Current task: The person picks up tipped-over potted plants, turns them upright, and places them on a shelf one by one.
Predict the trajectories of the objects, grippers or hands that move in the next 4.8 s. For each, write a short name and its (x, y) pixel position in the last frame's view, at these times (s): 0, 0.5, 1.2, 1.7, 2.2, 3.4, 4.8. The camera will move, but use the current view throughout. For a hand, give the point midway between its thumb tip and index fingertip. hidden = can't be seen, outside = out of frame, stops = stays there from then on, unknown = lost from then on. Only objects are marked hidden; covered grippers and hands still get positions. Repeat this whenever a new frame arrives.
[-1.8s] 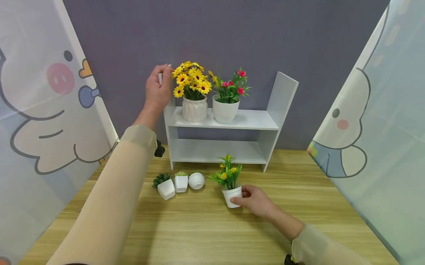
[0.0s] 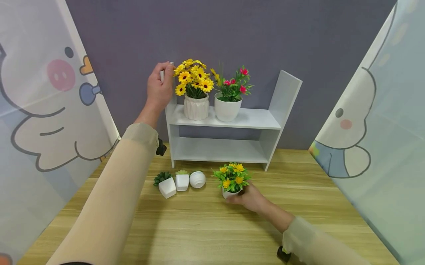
small white pot with yellow flowers and green leaves: (233, 183) (232, 182) (246, 158) (255, 140) (265, 121) (265, 107) (265, 102)
right hand: (227, 192) (233, 193) (247, 172) (256, 153) (266, 135) (266, 115) (266, 113)

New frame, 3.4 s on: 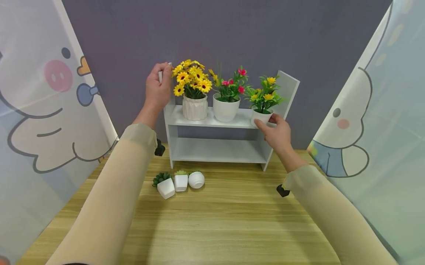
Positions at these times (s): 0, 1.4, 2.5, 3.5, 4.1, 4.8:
right hand: (265, 115) (264, 113) (264, 146) (229, 187) (208, 186) (198, 182)

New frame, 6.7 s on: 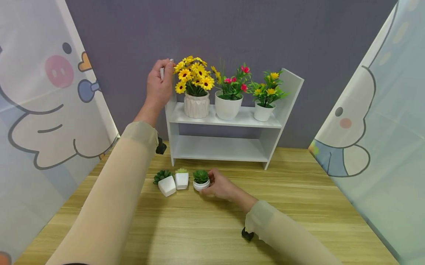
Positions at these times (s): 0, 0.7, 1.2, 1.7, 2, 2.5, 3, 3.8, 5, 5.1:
green succulent in round white pot: (201, 180) (202, 181) (201, 181) (215, 166) (232, 156) (252, 151) (256, 151) stops
right hand: (202, 189) (200, 190) (201, 188) (215, 172) (231, 160) (253, 155) (259, 155) (259, 153) (237, 180) (231, 183)

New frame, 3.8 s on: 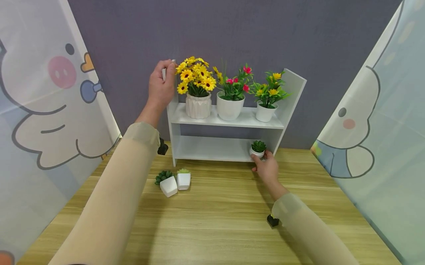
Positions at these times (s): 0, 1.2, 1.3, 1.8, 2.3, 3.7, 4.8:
right hand: (261, 154) (239, 180) (233, 184) (212, 190) (192, 187) (184, 182) (189, 182)

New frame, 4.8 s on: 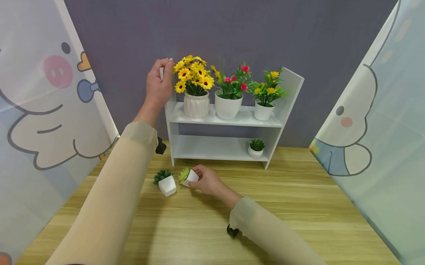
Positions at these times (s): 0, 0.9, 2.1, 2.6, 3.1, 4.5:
light green succulent in square white pot: (189, 177) (189, 178) (193, 179) (195, 175) (211, 161) (226, 149)
right hand: (188, 181) (190, 183) (192, 185) (195, 178) (211, 163) (229, 150)

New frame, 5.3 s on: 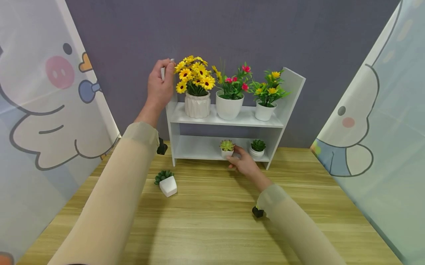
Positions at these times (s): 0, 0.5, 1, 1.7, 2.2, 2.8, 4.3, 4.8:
right hand: (231, 151) (239, 158) (238, 172) (211, 187) (191, 189) (171, 190) (165, 185) (170, 187)

